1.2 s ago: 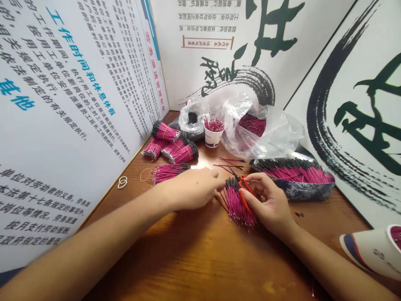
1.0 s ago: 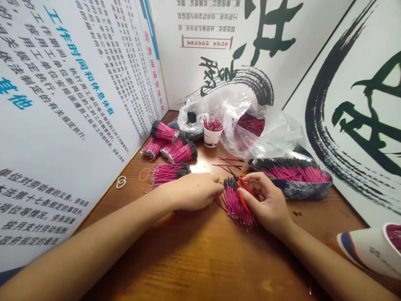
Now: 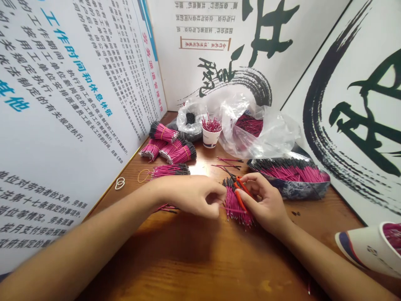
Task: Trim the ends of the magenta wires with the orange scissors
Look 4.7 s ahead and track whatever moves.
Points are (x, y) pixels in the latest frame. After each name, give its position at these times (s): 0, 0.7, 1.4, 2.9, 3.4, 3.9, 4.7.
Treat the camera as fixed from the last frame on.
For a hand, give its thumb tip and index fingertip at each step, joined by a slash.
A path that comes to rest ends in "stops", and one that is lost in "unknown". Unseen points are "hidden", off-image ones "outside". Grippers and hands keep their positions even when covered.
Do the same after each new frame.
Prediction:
magenta wire with black tip: (234, 210) (219, 160) (225, 168) stops
left hand: (212, 210)/(211, 209) (213, 155)/(210, 155) (223, 169)/(224, 174) (221, 168)/(225, 172) (221, 168)/(225, 172) (221, 167)/(224, 172) (222, 168)/(222, 169)

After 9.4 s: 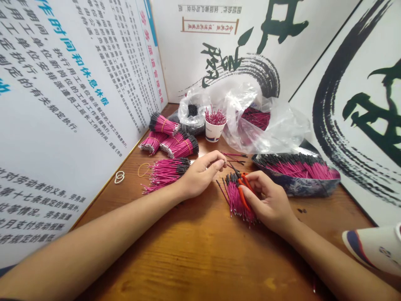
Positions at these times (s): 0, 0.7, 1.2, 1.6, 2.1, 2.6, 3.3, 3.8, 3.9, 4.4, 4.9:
orange-handled scissors: (242, 181) (241, 182) (242, 182) (243, 181) (244, 180) (249, 177) (242, 177) stops
magenta wire with black tip: hidden hidden hidden hidden hidden hidden hidden hidden hidden (223, 187) (221, 163)
left hand: (225, 162)/(225, 169) (226, 163)/(225, 167) (226, 164)/(224, 166) (228, 168)/(232, 161) (226, 170)/(237, 162) (227, 169)/(234, 163) (179, 160)/(179, 167) (207, 178)/(209, 184) (218, 183)/(221, 186) (219, 183)/(211, 187) (229, 166)/(217, 167)
right hand: (241, 187)/(243, 187) (240, 188)/(242, 187) (240, 187)/(242, 186) (242, 186)/(244, 186) (241, 184)/(243, 184) (247, 181)/(248, 181) (240, 182)/(240, 177) stops

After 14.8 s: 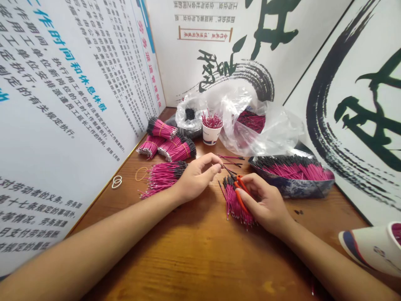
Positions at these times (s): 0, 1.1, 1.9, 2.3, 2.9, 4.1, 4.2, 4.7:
left hand: (223, 166)/(222, 170) (222, 166)/(223, 171) (222, 165)/(223, 171) (220, 165)/(222, 172) (219, 164)/(223, 168) (203, 170)/(202, 178) (215, 187)/(217, 192) (215, 194)/(216, 198)

